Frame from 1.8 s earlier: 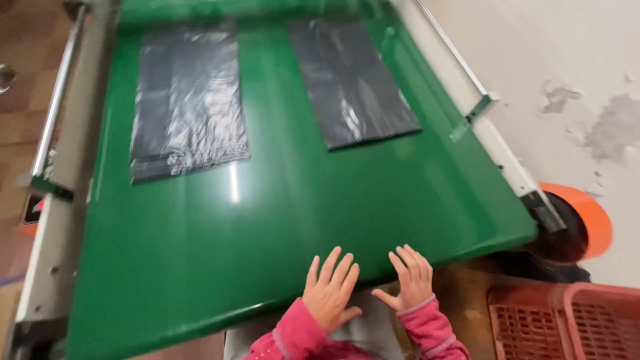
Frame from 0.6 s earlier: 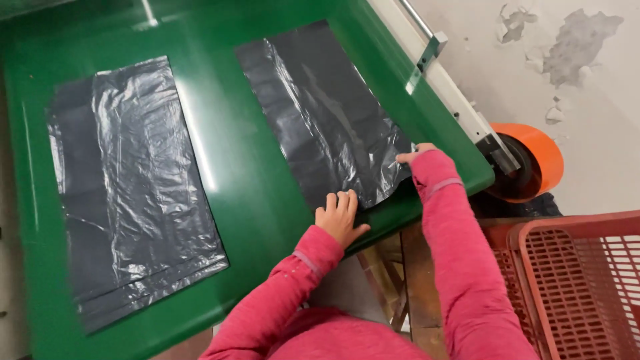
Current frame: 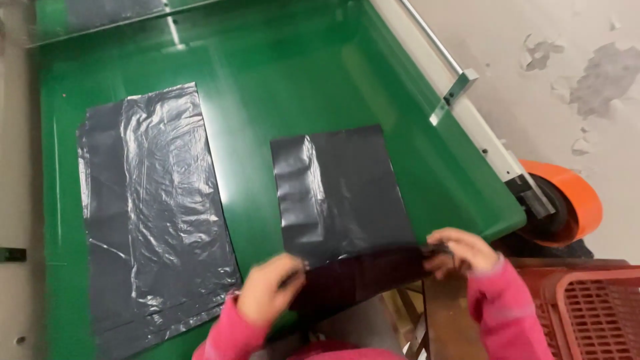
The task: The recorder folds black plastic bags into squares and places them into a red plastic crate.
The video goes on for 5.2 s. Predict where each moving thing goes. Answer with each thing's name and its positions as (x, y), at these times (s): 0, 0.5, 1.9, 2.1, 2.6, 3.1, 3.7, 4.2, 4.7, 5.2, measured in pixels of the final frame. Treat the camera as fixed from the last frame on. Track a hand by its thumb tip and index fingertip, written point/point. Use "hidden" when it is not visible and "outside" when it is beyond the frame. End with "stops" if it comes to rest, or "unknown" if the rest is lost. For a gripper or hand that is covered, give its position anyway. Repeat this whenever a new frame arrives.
black plastic bag: (342, 215) (338, 190) (323, 208) (333, 210) (337, 227) (331, 238) (371, 261) stops
black plastic bag: (155, 215) (155, 215) (155, 215) (155, 215) (155, 215) (155, 215) (155, 215) (155, 249) (152, 235) (204, 305)
left hand: (300, 278)/(300, 270) (291, 154)/(284, 149) (339, 233)/(336, 209) (274, 191)/(302, 190) (303, 217)/(290, 197) (300, 279)/(296, 240) (328, 257)/(322, 255) outside outside outside
right hand: (453, 242)/(433, 237) (360, 147)/(372, 128) (345, 166)/(347, 148) (356, 168)/(357, 161) (362, 243)/(364, 212) (352, 248)/(360, 215) (377, 282)/(374, 273) outside/(200, 351) (199, 346)/(181, 337) outside

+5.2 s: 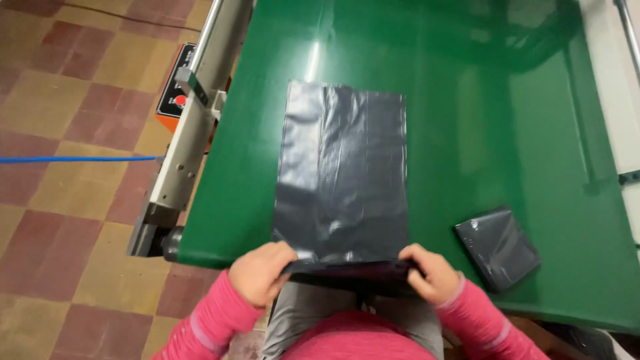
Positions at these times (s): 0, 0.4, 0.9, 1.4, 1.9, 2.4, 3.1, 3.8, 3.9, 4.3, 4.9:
black plastic bag: (497, 249) (497, 249) (497, 249) (497, 249) (497, 249) (496, 248) (484, 358) hidden hidden hidden hidden
black plastic bag: (343, 190) (354, 172) (349, 166) (351, 196) (366, 223) (394, 228) (517, 300) outside outside outside outside
black plastic bag: hidden hidden hidden hidden hidden hidden hidden outside outside outside (549, 175)
left hand: (285, 272)/(290, 257) (318, 116)/(312, 109) (338, 133)/(338, 135) (324, 191)/(302, 162) (362, 217)/(363, 229) (406, 218)/(407, 210) (563, 305)/(576, 286) outside outside/(558, 356) (518, 338)/(543, 335) (477, 215)/(476, 211)
right hand: (413, 273)/(403, 259) (403, 121)/(400, 112) (386, 116)/(388, 106) (414, 217)/(409, 206) (376, 261)/(374, 248) (515, 295)/(526, 295) outside outside outside outside (596, 266)/(588, 249)

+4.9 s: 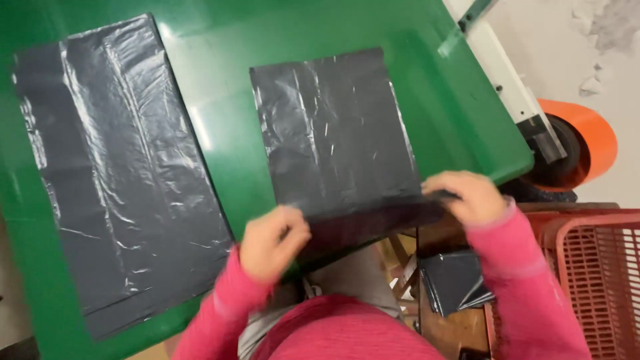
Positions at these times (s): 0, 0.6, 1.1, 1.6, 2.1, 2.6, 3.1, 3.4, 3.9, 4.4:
black plastic bag: (338, 155) (333, 109) (333, 122) (339, 121) (344, 159) (374, 181) (435, 287) (415, 290) stops
left hand: (304, 232)/(300, 229) (269, 78)/(259, 73) (258, 114)/(288, 106) (306, 178)/(300, 152) (301, 140)/(318, 160) (358, 173)/(352, 166) (393, 325)/(391, 315) (208, 359)/(206, 359) (68, 350)/(66, 342) (79, 359)/(62, 337)
right hand: (442, 197)/(427, 187) (354, 63)/(358, 36) (374, 92)/(372, 84) (355, 152)/(343, 137) (370, 178)/(363, 176) (400, 179)/(446, 132) (460, 291)/(462, 275) (425, 315)/(443, 298) (164, 319)/(128, 301) (144, 308)/(129, 307)

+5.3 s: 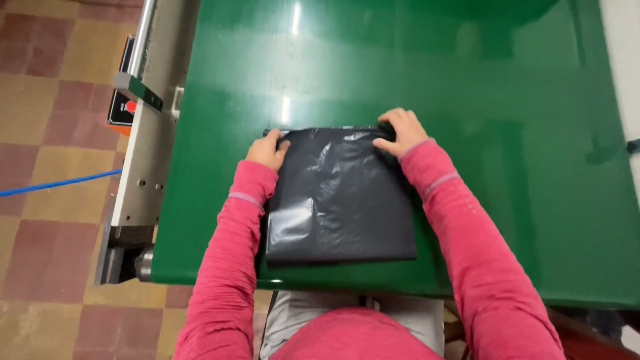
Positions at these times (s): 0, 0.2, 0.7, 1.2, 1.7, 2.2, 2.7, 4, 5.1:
black plastic bag: (340, 195) (342, 195) (337, 219) (353, 239) (395, 237) (474, 303) outside outside outside
black plastic bag: hidden hidden hidden hidden hidden hidden hidden (613, 113) (552, 253)
left hand: (288, 141)/(281, 137) (300, 156)/(284, 140) (258, 216)/(261, 195) (316, 295)/(314, 286) (376, 219)/(355, 213) (421, 282)/(431, 273) outside (473, 325)/(493, 292) (489, 185)/(485, 172)
right hand: (377, 141)/(382, 121) (374, 146)/(377, 134) (396, 238)/(391, 235) (348, 290)/(334, 265) (403, 254)/(395, 241) (459, 310)/(527, 293) outside (526, 316)/(583, 293) (595, 212)/(603, 202)

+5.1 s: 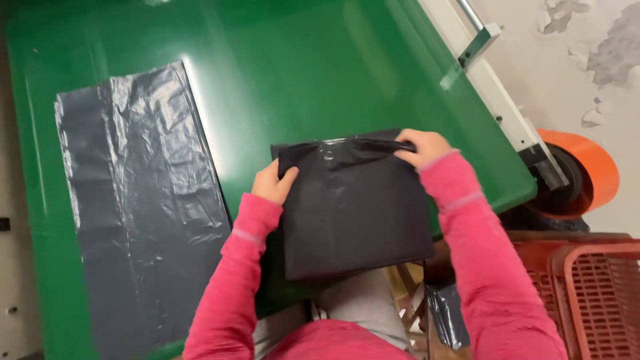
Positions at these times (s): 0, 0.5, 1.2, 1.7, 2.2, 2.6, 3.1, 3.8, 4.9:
black plastic bag: (352, 205) (351, 193) (349, 200) (346, 212) (384, 221) (390, 211) (449, 285) (480, 285) (480, 285)
black plastic bag: (140, 210) (140, 210) (140, 210) (140, 210) (140, 210) (140, 210) (140, 210) (140, 210) (44, 322)
left hand: (296, 170)/(294, 161) (292, 163)/(273, 146) (276, 214)/(283, 204) (340, 267)/(320, 223) (343, 198)/(356, 229) (364, 197)/(349, 191) (390, 268)/(389, 258) (166, 344)/(160, 317) (165, 341)/(164, 319)
right hand: (397, 154)/(400, 143) (373, 143)/(378, 128) (411, 206)/(401, 199) (367, 204)/(379, 172) (385, 262)/(374, 247) (408, 229)/(405, 218) (472, 277)/(468, 260) (357, 295)/(364, 273) (230, 290)/(227, 287)

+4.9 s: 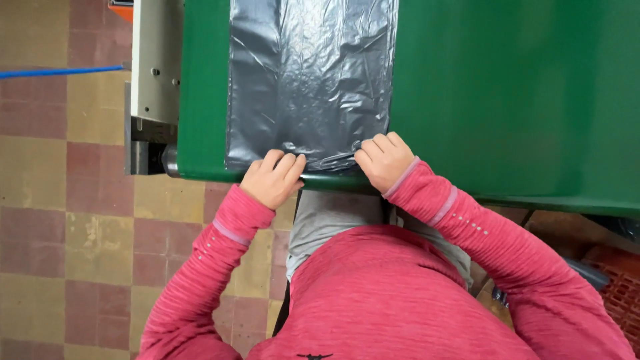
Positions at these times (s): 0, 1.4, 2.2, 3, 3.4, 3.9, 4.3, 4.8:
black plastic bag: (310, 75) (368, 67) (370, 37) (410, 107) (444, 107) outside (605, 304) (616, 299)
left hand: (297, 180)/(304, 160) (306, 67)/(305, 55) (277, 22)/(317, 26) (358, 174)/(353, 165) (415, 87)/(390, 83) (613, 251)/outside (495, 259)/(506, 251) (449, 252)/(457, 235)
right hand: (366, 163)/(365, 158) (449, 58)/(450, 40) (416, 20)/(414, 1) (386, 168)/(373, 142) (452, 126)/(442, 116) outside (615, 312)/(634, 302) (583, 286)/(602, 272)

